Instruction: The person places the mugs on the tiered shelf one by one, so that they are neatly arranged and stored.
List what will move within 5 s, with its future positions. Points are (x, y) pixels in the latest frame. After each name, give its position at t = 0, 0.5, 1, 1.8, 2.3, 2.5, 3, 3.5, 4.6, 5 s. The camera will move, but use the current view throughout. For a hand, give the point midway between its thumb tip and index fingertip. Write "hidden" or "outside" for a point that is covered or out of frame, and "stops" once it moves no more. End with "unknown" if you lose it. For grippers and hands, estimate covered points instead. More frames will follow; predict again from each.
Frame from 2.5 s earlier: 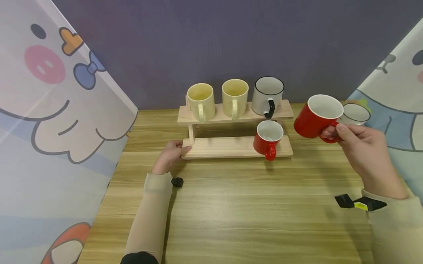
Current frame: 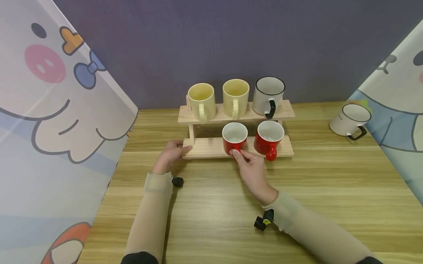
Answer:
right hand: (232, 152) (231, 152) (235, 154) (267, 146) (321, 120) (339, 113) (386, 113) (377, 125) (360, 127) (363, 124)

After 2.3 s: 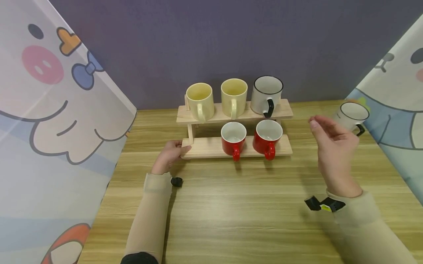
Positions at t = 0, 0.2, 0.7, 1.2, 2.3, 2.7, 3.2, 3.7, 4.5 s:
white mug with black rim and handle: (350, 117) (350, 117) (350, 117) (350, 117) (347, 120) (351, 116) (354, 104) (334, 102) (248, 133)
right hand: (318, 119) (337, 112) (384, 111) (375, 124) (358, 125) (361, 123) (366, 116) (349, 122) (266, 150)

